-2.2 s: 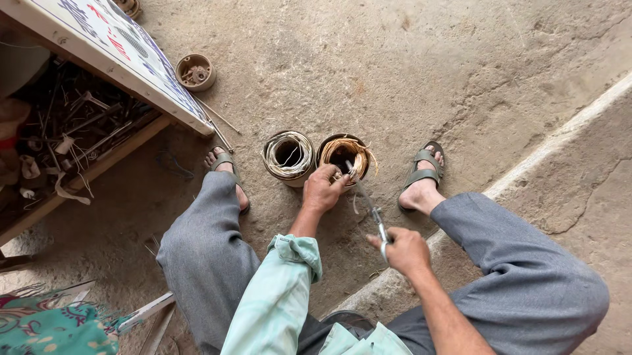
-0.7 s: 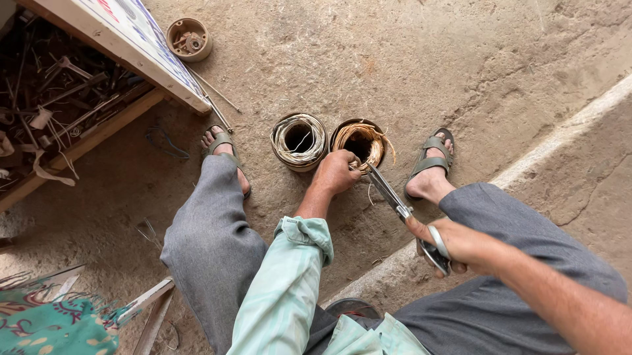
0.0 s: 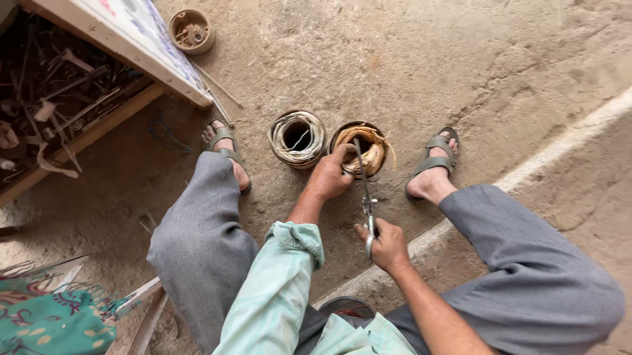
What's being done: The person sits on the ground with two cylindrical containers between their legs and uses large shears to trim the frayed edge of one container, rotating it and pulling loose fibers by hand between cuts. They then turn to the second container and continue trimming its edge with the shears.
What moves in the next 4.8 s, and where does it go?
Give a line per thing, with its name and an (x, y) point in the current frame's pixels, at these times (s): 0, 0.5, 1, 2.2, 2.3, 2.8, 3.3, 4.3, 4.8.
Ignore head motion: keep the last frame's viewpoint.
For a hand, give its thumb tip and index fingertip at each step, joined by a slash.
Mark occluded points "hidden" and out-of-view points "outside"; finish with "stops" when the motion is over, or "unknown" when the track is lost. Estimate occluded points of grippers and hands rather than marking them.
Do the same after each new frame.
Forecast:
large metal shears: (368, 205) (367, 177) (375, 190) (367, 189) (368, 196) (393, 190) (387, 218) (392, 243) (406, 225)
metal cylinder with copper-colored windings: (357, 150) (358, 139) (362, 141) (359, 138) (359, 139) (362, 143) (361, 145) (365, 144) (370, 145)
left hand: (350, 173)/(353, 149) (349, 165)/(355, 151) (356, 166)/(360, 152) (352, 162)/(350, 153) (352, 163)/(351, 154) (356, 154)/(350, 154) (349, 167)/(358, 141) (361, 160)/(359, 136) (363, 166)/(364, 141)
right hand: (357, 227)/(372, 236) (355, 190)/(370, 214) (362, 210)/(379, 228) (357, 210)/(375, 226) (359, 214)/(378, 227) (386, 212)/(400, 228) (388, 240)/(389, 260) (394, 272)/(387, 277) (412, 249)/(419, 269)

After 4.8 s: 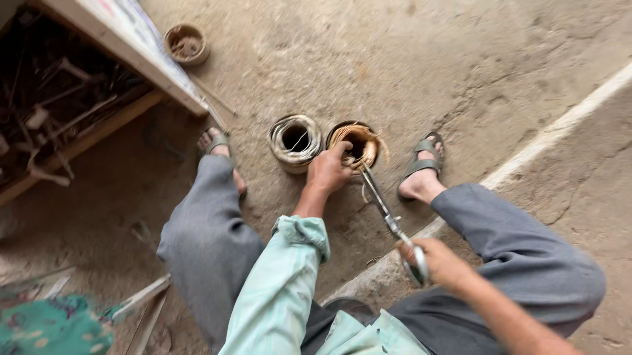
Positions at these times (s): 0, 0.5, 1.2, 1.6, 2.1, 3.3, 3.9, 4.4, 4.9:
large metal shears: (392, 224) (398, 199) (361, 213) (360, 197) (356, 186) (359, 191) (356, 190) (360, 206) (404, 154)
metal cylinder with copper-colored windings: (354, 147) (354, 147) (349, 151) (347, 149) (347, 149) (347, 149) (347, 149) (347, 149) (339, 149)
left hand: (348, 169)/(348, 146) (351, 168)/(344, 153) (342, 175)/(336, 142) (336, 180)/(326, 168) (364, 195)/(381, 216) (373, 200)/(375, 234) (369, 199)/(375, 233) (379, 233)/(370, 247) (333, 171)/(335, 145)
right hand: (398, 246)/(407, 266) (405, 188)/(423, 229) (354, 237)/(370, 253) (359, 212)/(365, 236) (348, 194)/(354, 221) (353, 201)/(354, 224) (352, 196)/(353, 222) (353, 225)/(356, 244) (395, 185)/(403, 196)

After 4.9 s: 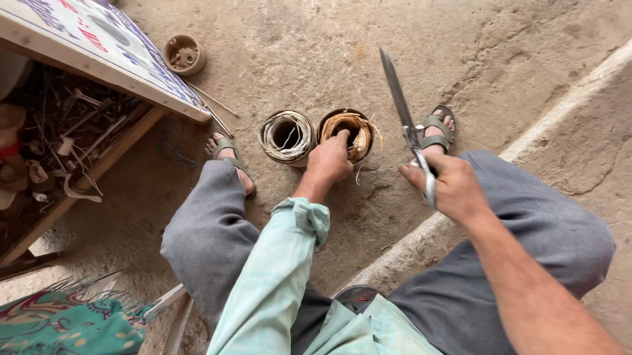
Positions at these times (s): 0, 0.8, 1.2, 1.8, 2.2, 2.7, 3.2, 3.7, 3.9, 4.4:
large metal shears: (411, 134) (417, 132) (407, 141) (407, 135) (422, 127) (417, 128) (423, 130) (432, 136) (433, 133) (423, 140)
metal cylinder with copper-colored windings: (346, 136) (340, 141) (340, 141) (342, 139) (342, 137) (339, 134) (337, 137) (364, 141) (355, 122) (338, 153)
left hand: (344, 159)/(345, 132) (338, 167)/(334, 134) (344, 161)/(348, 134) (364, 156)/(354, 133) (378, 145)/(340, 109) (371, 148)/(335, 111) (369, 145)/(352, 118) (358, 173)/(383, 160) (358, 139)/(379, 127) (379, 170)/(351, 134)
right hand: (403, 169)/(414, 179) (404, 167)/(413, 186) (395, 174)/(409, 194) (397, 172)/(409, 192) (407, 160)/(415, 178) (402, 162)/(412, 182) (408, 167)/(417, 186) (417, 170)/(422, 186) (418, 169)/(423, 178) (409, 180)/(419, 196)

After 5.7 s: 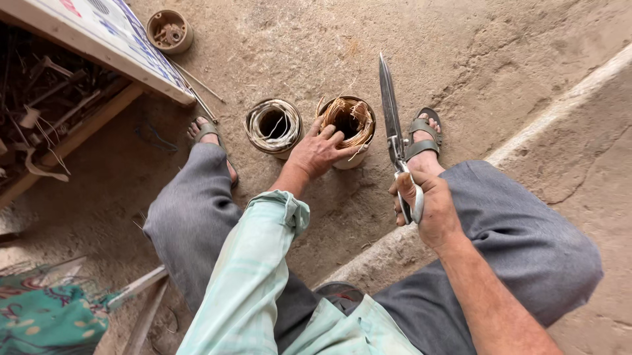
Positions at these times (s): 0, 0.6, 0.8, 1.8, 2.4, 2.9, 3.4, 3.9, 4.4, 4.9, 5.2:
large metal shears: (397, 150) (368, 217) (411, 191) (399, 209) (380, 211) (396, 215) (386, 212) (383, 227) (392, 228) (396, 231) (383, 234)
left hand: (332, 152)/(360, 148) (347, 164)/(347, 163) (345, 146)/(337, 126) (346, 172)/(335, 170) (340, 177)/(328, 170) (343, 151)/(335, 147) (330, 149)/(316, 143) (300, 144)/(303, 154) (332, 153)/(332, 138) (329, 150)/(329, 151) (317, 147)/(318, 152)
right hand: (406, 177)/(395, 194) (376, 236)/(362, 255) (421, 209)/(394, 227) (415, 236)/(386, 250) (400, 236)/(373, 255) (420, 246)/(387, 262) (411, 223)/(378, 247) (407, 249)/(376, 269) (413, 275)/(378, 273) (418, 269)/(381, 274) (403, 267)/(373, 278)

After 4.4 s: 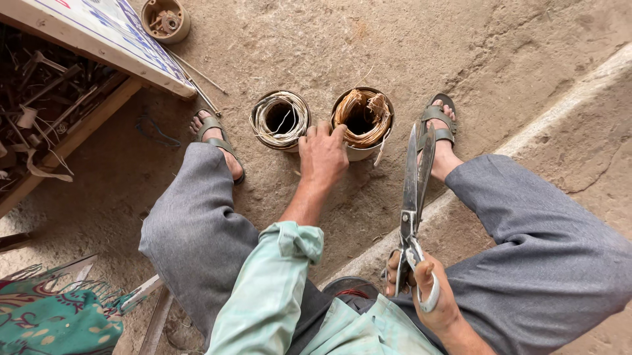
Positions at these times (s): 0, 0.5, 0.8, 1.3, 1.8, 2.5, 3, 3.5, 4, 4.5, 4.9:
large metal shears: (409, 221) (412, 224) (399, 227) (395, 225) (400, 221) (407, 220) (400, 222) (392, 218) (385, 205) (382, 187) (373, 181)
left hand: (343, 143)/(342, 127) (339, 140)/(339, 141) (326, 137)/(327, 142) (328, 120)/(322, 141) (344, 145)/(337, 130) (343, 148)/(340, 136) (355, 153)/(344, 150) (355, 175)/(357, 156) (365, 157)/(361, 152) (372, 154)/(369, 164) (352, 154)/(366, 171)
right hand: (433, 270)/(394, 267) (438, 263)/(397, 267) (422, 262)/(388, 271) (417, 256)/(386, 268) (422, 250)/(388, 263) (430, 247)/(394, 261) (423, 249)/(387, 263) (408, 249)/(382, 259) (412, 215)/(384, 244) (388, 204)/(379, 230) (368, 198)/(365, 219)

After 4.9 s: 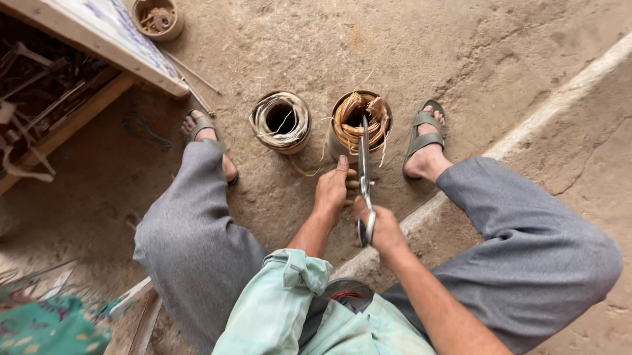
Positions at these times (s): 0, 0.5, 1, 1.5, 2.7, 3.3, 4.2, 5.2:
large metal shears: (364, 183) (359, 155) (360, 168) (363, 157) (363, 155) (365, 157) (364, 164) (450, 167)
left hand: (344, 157)/(356, 174) (365, 164)/(374, 187) (371, 181)/(370, 206) (370, 163)/(379, 191) (370, 164)/(375, 181) (376, 168)/(380, 190) (375, 180)/(373, 197) (357, 148)/(341, 122)
right hand: (360, 200)/(356, 221) (354, 167)/(347, 186) (355, 180)/(349, 207) (355, 160)/(346, 192) (353, 155)/(347, 182) (356, 163)/(354, 187) (353, 172)/(353, 194) (438, 208)/(447, 213)

